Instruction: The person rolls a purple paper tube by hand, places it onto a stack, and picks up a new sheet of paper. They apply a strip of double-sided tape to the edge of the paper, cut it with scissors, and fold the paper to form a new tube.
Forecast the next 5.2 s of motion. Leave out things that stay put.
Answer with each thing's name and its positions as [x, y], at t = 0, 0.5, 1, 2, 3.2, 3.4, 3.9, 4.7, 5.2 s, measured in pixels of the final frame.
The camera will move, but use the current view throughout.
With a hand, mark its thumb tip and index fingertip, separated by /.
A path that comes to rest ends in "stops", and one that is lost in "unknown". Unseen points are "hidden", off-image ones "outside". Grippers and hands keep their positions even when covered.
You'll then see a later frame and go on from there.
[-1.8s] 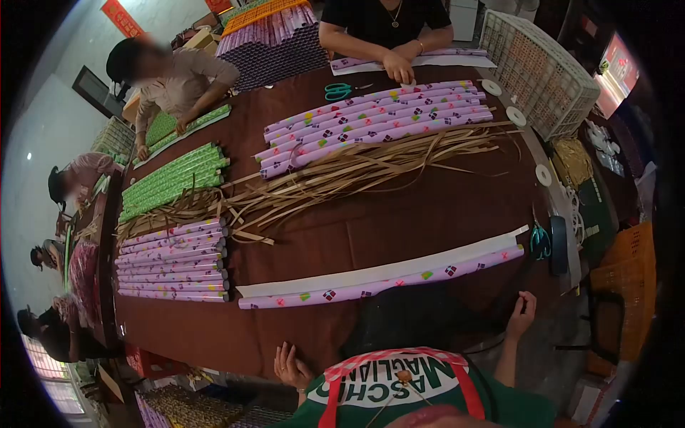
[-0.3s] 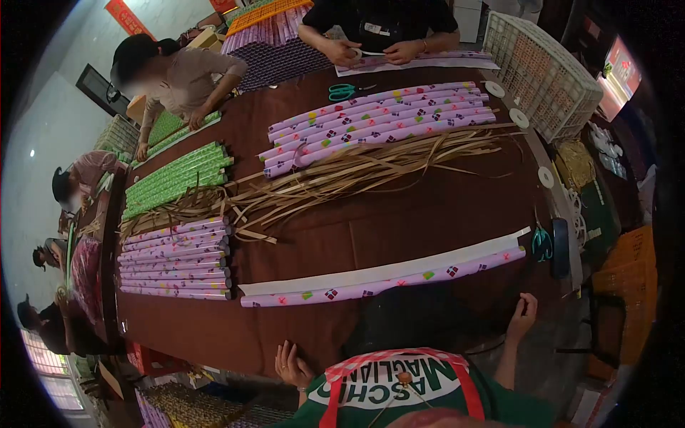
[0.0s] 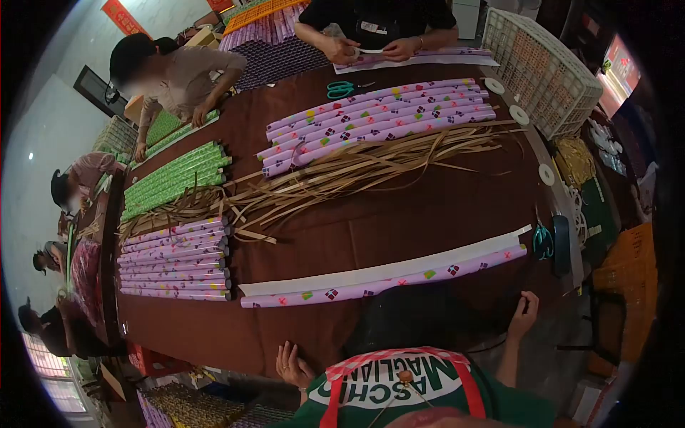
left hand: [298, 359]/[294, 346] [297, 359]/[294, 346] [297, 359]/[294, 346] [298, 359]/[294, 346] [297, 359]/[295, 346] [297, 359]/[294, 346] [297, 359]/[294, 346] [285, 353]/[283, 341] [354, 298]/[357, 287]
right hand: [525, 297]/[523, 293] [525, 296]/[523, 294] [525, 296]/[523, 293] [524, 296]/[522, 294] [524, 297]/[522, 293] [524, 297]/[522, 293] [524, 297]/[522, 293] [524, 297]/[523, 293] [534, 263]/[548, 258]

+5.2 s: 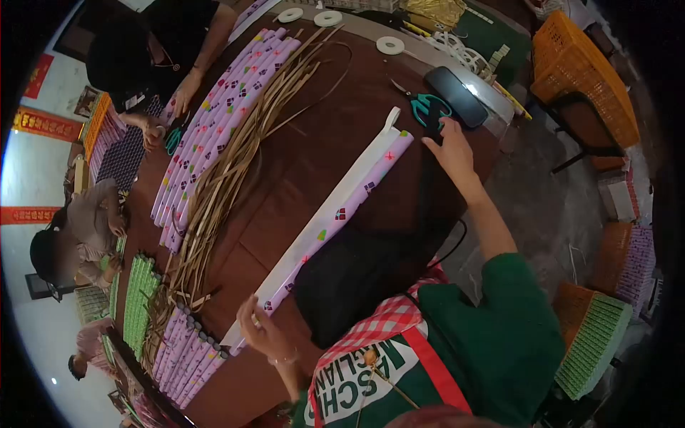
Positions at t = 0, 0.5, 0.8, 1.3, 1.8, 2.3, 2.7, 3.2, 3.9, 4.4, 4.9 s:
purple patterned paper tube with white flap: [319, 229] [319, 229] [319, 229] [333, 225] [334, 224] [333, 224] [334, 225] [336, 223] [340, 218] [344, 216] [348, 217]
teal-handled scissors: [421, 103] [425, 100] [425, 90] [425, 90] [425, 90] [425, 90] [425, 90] [425, 90] [423, 101] [457, 134] [438, 131]
left hand: [261, 309]/[256, 300] [372, 145]/[375, 138] [377, 134]/[377, 125] [375, 135]/[374, 127] [377, 141]/[374, 127] [379, 145]/[382, 130] [379, 146]/[382, 132] stops
right hand: [433, 137]/[445, 121] [434, 129]/[441, 109] [446, 132]/[452, 115] [410, 116]/[408, 99] [399, 115]/[391, 108] [402, 112]/[393, 106] [402, 111]/[393, 106] [403, 112]/[393, 102] [436, 120]/[436, 99] [460, 156]/[451, 127] [445, 147]/[436, 129]

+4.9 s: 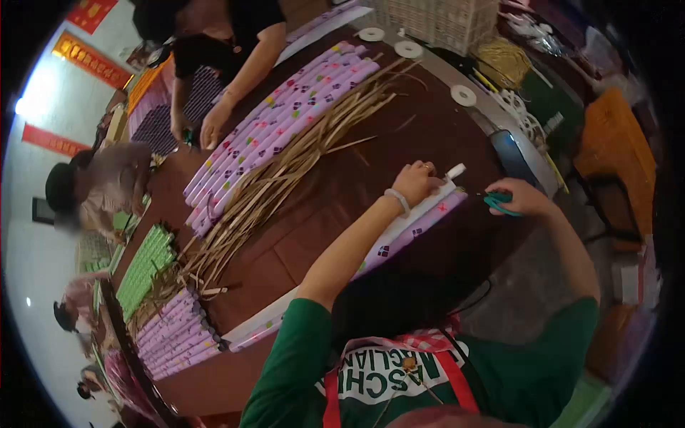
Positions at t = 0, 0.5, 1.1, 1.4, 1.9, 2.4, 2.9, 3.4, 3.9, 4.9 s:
purple patterned paper tube with white flap: [379, 248] [380, 250] [379, 249] [379, 249] [378, 249] [379, 249] [378, 249] [377, 249] [379, 250] [395, 250]
teal-handled scissors: [496, 200] [493, 190] [486, 183] [482, 187] [481, 192] [480, 194] [480, 196] [485, 192] [486, 196] [503, 180]
left hand: [433, 193]/[443, 185] [434, 192]/[444, 185] [435, 194]/[443, 184] [434, 193]/[443, 184] [434, 193]/[442, 185] [435, 194]/[443, 184] [435, 193]/[444, 184] [432, 189]/[447, 181] [436, 189]/[431, 174] [458, 184]/[450, 182]
right hand: [494, 213]/[489, 192] [495, 202]/[490, 186] [488, 193]/[482, 183] [485, 199]/[480, 184] [480, 204]/[477, 185] [480, 204]/[476, 188] [481, 206]/[477, 189] [487, 203]/[486, 181] [487, 203]/[487, 184] [501, 188]/[494, 166]

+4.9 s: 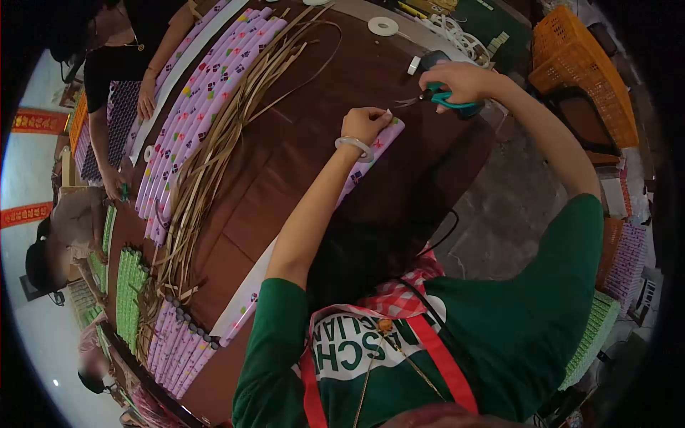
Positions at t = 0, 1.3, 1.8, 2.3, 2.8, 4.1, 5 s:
purple patterned paper tube with white flap: [340, 201] [337, 203] [338, 203] [339, 201] [313, 211] [272, 255] [295, 235]
teal-handled scissors: [432, 96] [423, 94] [423, 94] [428, 82] [535, 185] [362, 75] [362, 75]
left hand: [392, 115]/[384, 115] [390, 121]/[384, 115] [391, 121]/[384, 115] [390, 121]/[383, 117] [317, 136]/[307, 118] [252, 309]/[236, 302] [264, 298]/[249, 291]
right hand: [442, 109]/[428, 87] [436, 99]/[419, 90] [436, 100]/[417, 92] [438, 88]/[421, 76] [529, 179]/[541, 167] [345, 196]/[326, 189] [309, 220]/[304, 213]

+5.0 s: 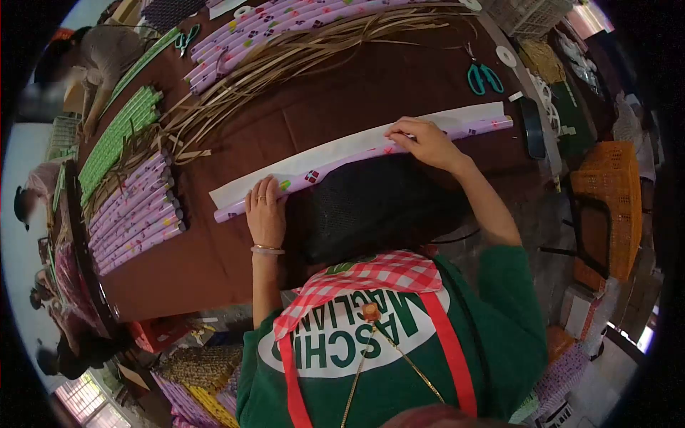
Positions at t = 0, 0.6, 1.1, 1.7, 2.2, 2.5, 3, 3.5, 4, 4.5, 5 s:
purple patterned paper tube with white flap: [359, 151] [352, 152] [372, 146] [373, 145] [334, 154] [316, 167] [299, 173] [300, 179] [302, 175] [306, 173] [310, 172]
left hand: [282, 196]/[273, 180] [283, 196]/[274, 181] [283, 197]/[275, 181] [283, 197]/[273, 177] [199, 192]/[198, 189] [204, 200]/[207, 194] [213, 201]/[212, 195] stops
right hand: [393, 141]/[389, 134] [335, 144]/[340, 137] [431, 116]/[438, 112] [511, 99]/[515, 103] [415, 109]/[416, 108] [248, 173]/[243, 166] [218, 191]/[217, 184] [215, 195]/[214, 192] [215, 195]/[217, 190] stops

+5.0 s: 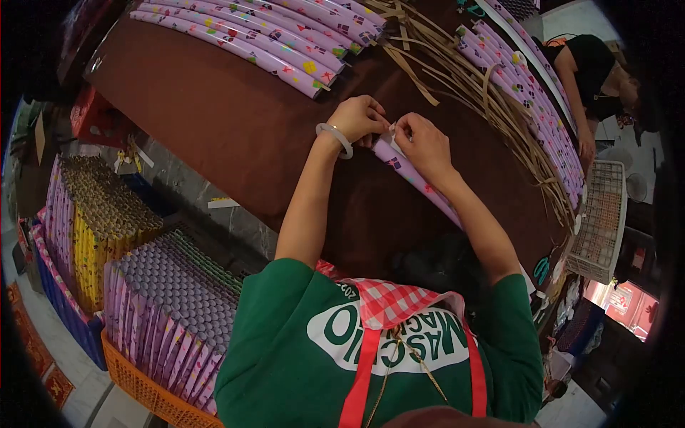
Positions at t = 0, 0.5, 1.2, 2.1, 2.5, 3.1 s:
purple patterned paper tube with white flap: [441, 201] [442, 201] [445, 204] [471, 221] [488, 234] [488, 234]
white tape backing strip: [393, 129] [402, 134] [404, 135] [522, 302] [513, 287] [512, 278]
left hand: [384, 128]/[380, 116] [385, 127]/[380, 116] [387, 127]/[380, 116] [384, 124]/[376, 112] [392, 137]/[403, 122] [418, 192]/[433, 176]
right hand: [399, 130]/[403, 126] [414, 146]/[418, 142] [420, 145]/[424, 150] [532, 324]/[530, 327] [534, 308]/[540, 305] [503, 275]/[514, 267]

